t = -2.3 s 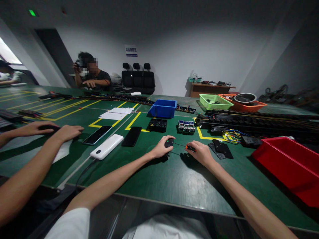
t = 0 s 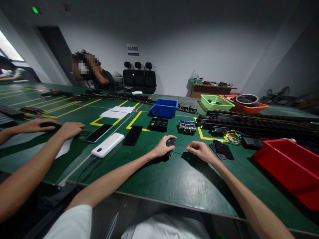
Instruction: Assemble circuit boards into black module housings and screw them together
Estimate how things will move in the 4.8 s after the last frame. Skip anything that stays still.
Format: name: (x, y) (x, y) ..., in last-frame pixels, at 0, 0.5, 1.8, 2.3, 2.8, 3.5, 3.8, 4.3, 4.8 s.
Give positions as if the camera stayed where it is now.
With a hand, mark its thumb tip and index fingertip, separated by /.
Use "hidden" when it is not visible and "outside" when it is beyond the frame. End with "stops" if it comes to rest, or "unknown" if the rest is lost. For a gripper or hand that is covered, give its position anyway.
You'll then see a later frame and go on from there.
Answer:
black module housing: (171, 142) (171, 143) (169, 143) (173, 146) (178, 148) stops
orange-handled screwdriver: (189, 147) (189, 148) (191, 145) (189, 145) (197, 146) stops
left hand: (174, 147)/(177, 139) (174, 147)/(177, 139) (173, 144)/(172, 134) (177, 150)/(177, 135) (179, 157)/(180, 140) unknown
right hand: (188, 148)/(189, 150) (188, 148)/(190, 151) (192, 147)/(192, 146) (190, 148)/(188, 144) (179, 156)/(178, 144) (182, 153)/(184, 144) (183, 153)/(185, 145) (182, 154)/(184, 145) (182, 151)/(182, 142)

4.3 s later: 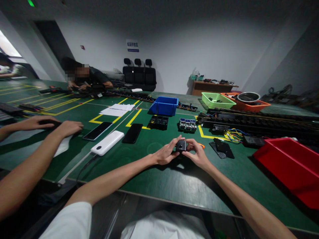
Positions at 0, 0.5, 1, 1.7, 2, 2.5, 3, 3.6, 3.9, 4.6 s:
black module housing: (181, 145) (179, 145) (182, 144) (178, 146) (173, 144) (167, 136) stops
orange-handled screwdriver: (199, 145) (199, 145) (199, 145) (199, 145) (188, 143) (192, 140) (186, 143) stops
left hand: (179, 155)/(182, 136) (182, 157)/(182, 136) (181, 154)/(178, 135) (179, 147)/(179, 140) (173, 136)/(174, 134) (173, 141)/(167, 129) unknown
right hand: (183, 152)/(184, 143) (183, 150)/(183, 141) (185, 146)/(187, 137) (185, 144)/(182, 145) (187, 145)/(185, 144) (193, 143)/(193, 142) (189, 146)/(188, 145) (189, 145)/(188, 144) (189, 145)/(188, 144) (190, 142)/(189, 147)

